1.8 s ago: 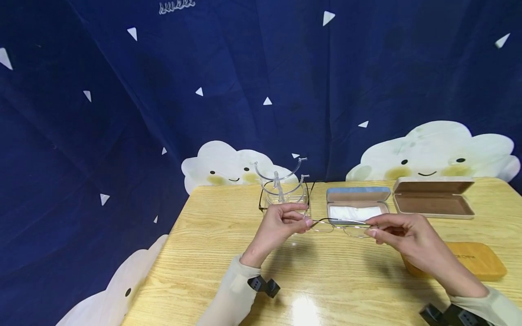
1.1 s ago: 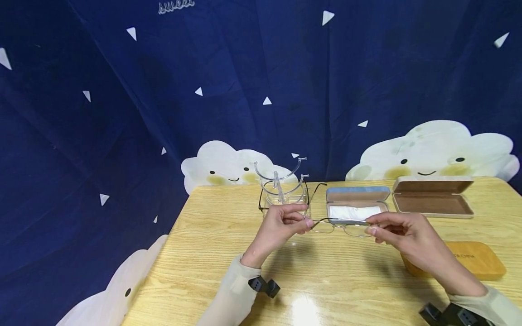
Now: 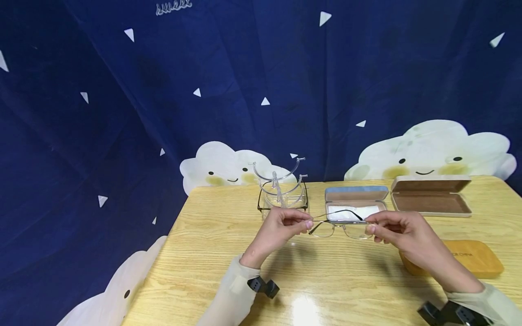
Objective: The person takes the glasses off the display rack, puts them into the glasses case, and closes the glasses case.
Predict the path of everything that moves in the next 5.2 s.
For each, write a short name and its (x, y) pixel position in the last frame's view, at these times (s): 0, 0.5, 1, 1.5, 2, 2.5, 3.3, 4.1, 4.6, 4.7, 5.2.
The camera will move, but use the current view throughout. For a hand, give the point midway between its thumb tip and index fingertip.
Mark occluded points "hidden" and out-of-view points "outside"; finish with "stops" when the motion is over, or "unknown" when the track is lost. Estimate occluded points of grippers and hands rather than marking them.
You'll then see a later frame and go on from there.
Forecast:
thin metal-framed glasses: (338, 228) (339, 229) (341, 224) (347, 208) (353, 196) (355, 206) (356, 212) stops
left hand: (315, 222) (314, 224) (315, 222) (322, 205) (329, 192) (331, 201) (342, 217) (341, 218) (337, 207) (335, 205) (333, 196)
right hand: (369, 225) (369, 223) (370, 217) (378, 202) (380, 194) (380, 199) (376, 205) (374, 205) (382, 199) (384, 197) (389, 185)

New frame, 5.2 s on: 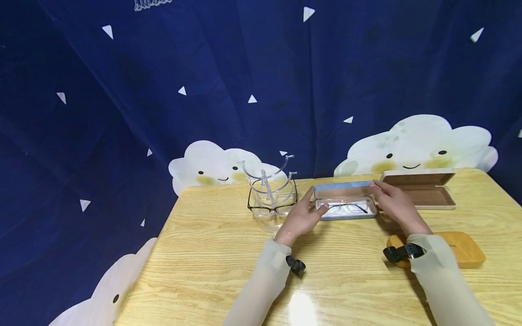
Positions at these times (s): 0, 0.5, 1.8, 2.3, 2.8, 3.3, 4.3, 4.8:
left hand: (322, 193) (323, 194) (329, 207) (330, 211) (315, 211) (274, 209) (252, 202) (253, 203)
right hand: (377, 180) (375, 184) (370, 200) (372, 198) (361, 193) (332, 198) (296, 198) (295, 199)

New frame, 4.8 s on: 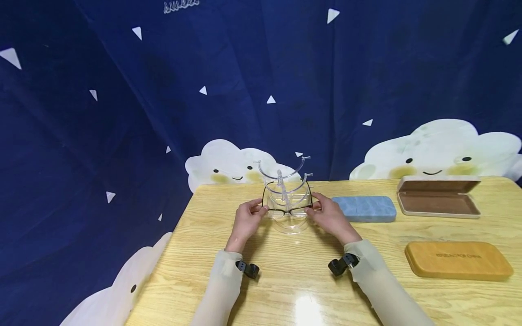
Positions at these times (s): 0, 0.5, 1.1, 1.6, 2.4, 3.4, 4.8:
black-framed glasses: (287, 212) (290, 215) (296, 223) (304, 231) (320, 241) (332, 221) (331, 222)
left hand: (267, 203) (269, 205) (274, 213) (278, 222) (289, 230) (302, 210) (302, 210)
right hand: (310, 200) (313, 200) (320, 206) (327, 212) (343, 220) (360, 206) (359, 216)

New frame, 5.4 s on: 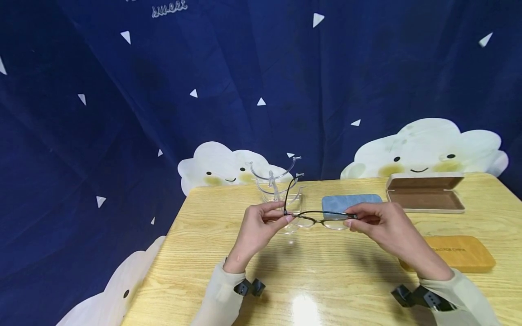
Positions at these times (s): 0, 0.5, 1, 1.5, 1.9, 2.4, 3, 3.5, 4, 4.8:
black-framed glasses: (319, 222) (319, 220) (318, 218) (319, 218) (319, 218) (319, 218) (320, 218) (343, 209) (392, 194) (432, 195)
left hand: (292, 210) (291, 209) (291, 208) (292, 208) (291, 207) (294, 209) (295, 212) (315, 206) (364, 191) (405, 193)
right hand: (346, 219) (347, 216) (349, 212) (350, 213) (350, 213) (350, 213) (350, 213) (375, 198) (425, 185) (460, 190)

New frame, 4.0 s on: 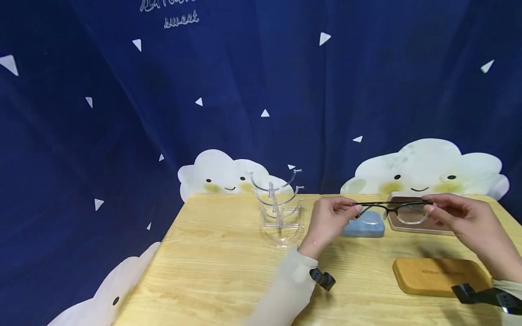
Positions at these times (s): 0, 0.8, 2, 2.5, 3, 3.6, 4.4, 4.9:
black-framed glasses: (391, 210) (432, 213) (425, 215) (426, 220) stops
white glasses case with brown lining: (422, 215) (422, 215) (422, 215) (424, 211) (424, 211) (426, 218) (424, 223) (424, 226)
left hand: (363, 205) (404, 210) (403, 211) (390, 194) (396, 194) (397, 201) (392, 207) (393, 212)
right hand: (424, 203) (459, 210) (454, 213) (462, 200) (459, 198) (454, 205) (459, 209) (458, 214)

